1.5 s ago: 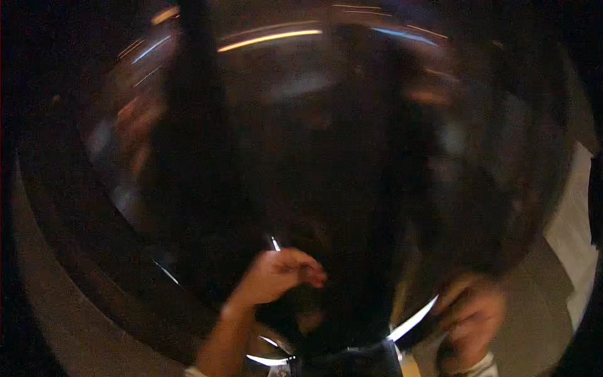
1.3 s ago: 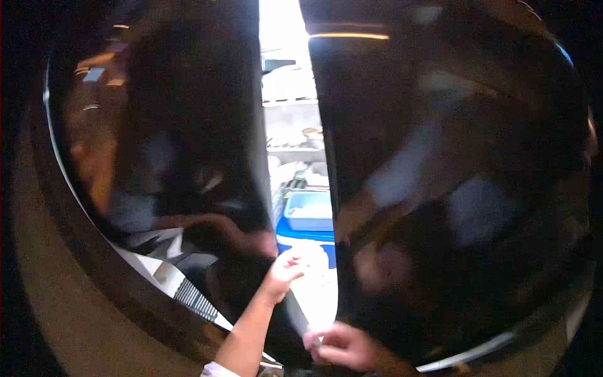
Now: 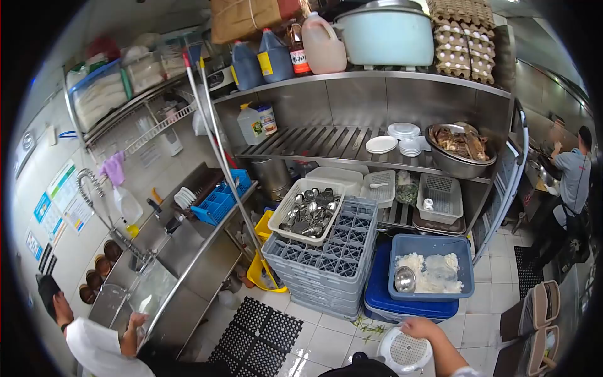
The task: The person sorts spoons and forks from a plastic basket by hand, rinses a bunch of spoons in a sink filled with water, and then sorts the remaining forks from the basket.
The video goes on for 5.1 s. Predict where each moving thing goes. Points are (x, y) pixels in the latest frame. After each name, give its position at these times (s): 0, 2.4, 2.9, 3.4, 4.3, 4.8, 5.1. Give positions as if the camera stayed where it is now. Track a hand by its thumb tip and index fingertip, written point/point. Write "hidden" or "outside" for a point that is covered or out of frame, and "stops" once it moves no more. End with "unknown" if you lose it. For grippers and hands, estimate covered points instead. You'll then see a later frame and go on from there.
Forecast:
round white plastic stool: (405, 351) hidden (407, 337) stops
mop with red-tipped metal handle: (224, 170) (224, 170) (202, 128) (222, 153) stops
bunch of steel serving ladles: hidden hidden hidden hidden (287, 171) (258, 182) (260, 181)
left hand: (288, 375)/(282, 370) (117, 140)/(120, 136) (116, 157)/(119, 152) unknown
right hand: (389, 315)/(392, 313) (202, 194)/(203, 191) (213, 209)/(215, 209) unknown

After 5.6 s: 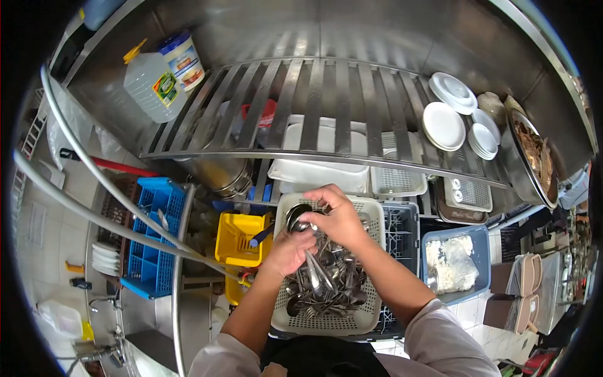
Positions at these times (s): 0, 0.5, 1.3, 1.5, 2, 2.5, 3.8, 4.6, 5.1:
bunch of steel serving ladles: (306, 245) (104, 286) (132, 200) (130, 212) (147, 212) (140, 217) hidden hidden hidden
left hand: (290, 223)/(305, 218) (92, 276)/(90, 271) (126, 200)/(126, 189) (119, 212)/(121, 195) (139, 207)/(140, 204) (137, 210)/(137, 210) (137, 241)/(138, 207) (145, 187)/(141, 169) (148, 271)/(153, 270)
right hand: (306, 214)/(308, 200) (314, 212)/(314, 208) (297, 251)/(302, 246) (305, 259)/(311, 254) (307, 293)/(311, 288) (316, 325)/(318, 319) (325, 299)/(329, 291) (340, 273)/(355, 271) (331, 229)/(347, 212)

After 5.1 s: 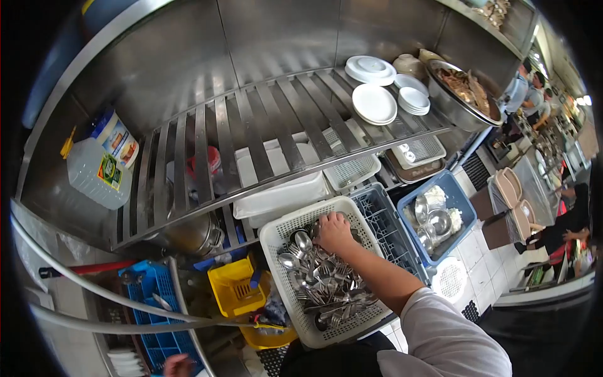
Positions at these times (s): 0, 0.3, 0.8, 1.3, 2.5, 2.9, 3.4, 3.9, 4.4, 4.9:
small bunch of steel spoons: hidden (304, 241) (305, 240) (317, 237) (97, 310) (93, 289) (170, 373) (130, 307) hidden hidden
left hand: (175, 356)/(179, 353) (298, 243)/(297, 232) (309, 234)/(299, 230) (315, 230)/(310, 228) (101, 310)/(89, 304) (95, 284)/(87, 279) (180, 370)/(166, 351) (125, 301)/(121, 296) (191, 323)/(168, 319) (149, 304)/(136, 329)
right hand: (316, 238)/(323, 217) (325, 251)/(321, 243) (364, 253)/(362, 250) (345, 224)/(339, 223) (350, 279)/(350, 276) (368, 282)/(366, 281) (169, 376)/(152, 369) (278, 361)/(274, 353) (346, 235)/(346, 231) (347, 224)/(345, 220)

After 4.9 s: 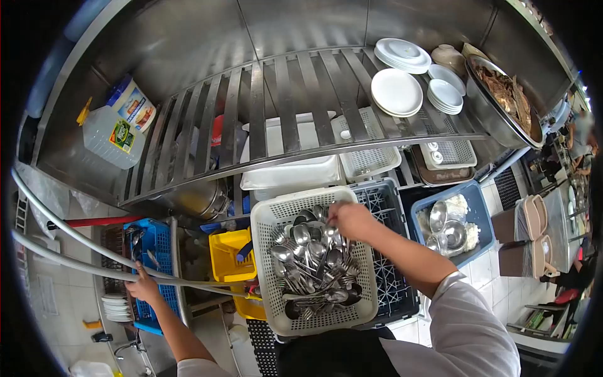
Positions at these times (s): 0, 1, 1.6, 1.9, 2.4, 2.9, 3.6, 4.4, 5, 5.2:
large bunch of steel spoons: hidden (280, 239) (289, 250) (265, 289) (270, 294) (257, 290) (254, 279) (245, 272) (256, 281) (246, 280)
left hand: (139, 260)/(125, 279) (277, 242)/(271, 237) (270, 236)/(300, 236) (268, 267)/(273, 272) (269, 279)/(276, 280) (261, 275)/(268, 276) (248, 261)/(263, 268) (238, 254)/(252, 257) (248, 261)/(260, 274) (242, 263)/(250, 267)
right hand: (337, 220)/(337, 215) (336, 208)/(336, 204) (296, 236)/(300, 230) (330, 255)/(333, 248) (308, 249)/(318, 240) (327, 243)/(334, 237) (316, 237)/(316, 230) (306, 220)/(302, 216) (275, 226)/(285, 221) (276, 229)/(281, 227)

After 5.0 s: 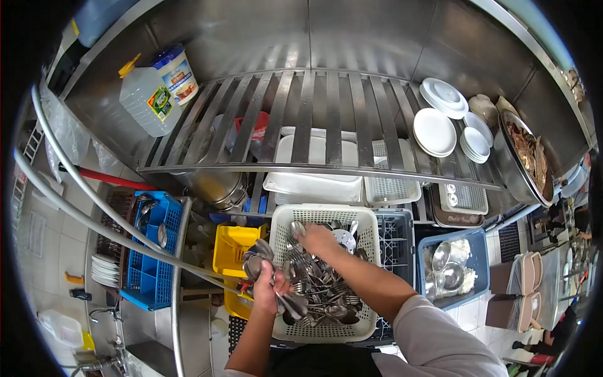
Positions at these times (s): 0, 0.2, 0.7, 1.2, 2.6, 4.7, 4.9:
large bunch of steel spoons: (271, 280) (260, 277) (293, 272) (274, 264) (252, 306) outside outside
left hand: (268, 259)/(277, 274) (261, 259)/(266, 266) (298, 264)/(299, 268) (279, 247)/(281, 243) (251, 291)/(259, 294) outside outside
right hand: (296, 231)/(306, 229) (298, 234)/(303, 233) (327, 222)/(330, 220) (329, 231)/(329, 228) (313, 223)/(319, 218) unknown

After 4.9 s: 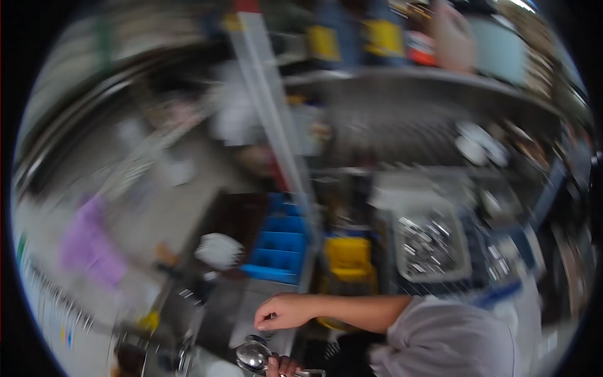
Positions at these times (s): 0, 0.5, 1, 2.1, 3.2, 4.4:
large bunch of steel spoons: (269, 361) (379, 263) (420, 220) (281, 310) (409, 244) (342, 283)
left hand: (264, 355)/(276, 363) (386, 256)/(383, 264) (427, 217)/(421, 215) (288, 306)/(292, 307) (409, 240)/(409, 247) (343, 277)/(343, 285)
right hand: (264, 327)/(262, 325) (446, 254)/(455, 257) (442, 207)/(442, 203) (319, 151)/(319, 149) (443, 214)/(441, 212) (445, 216)/(443, 212)

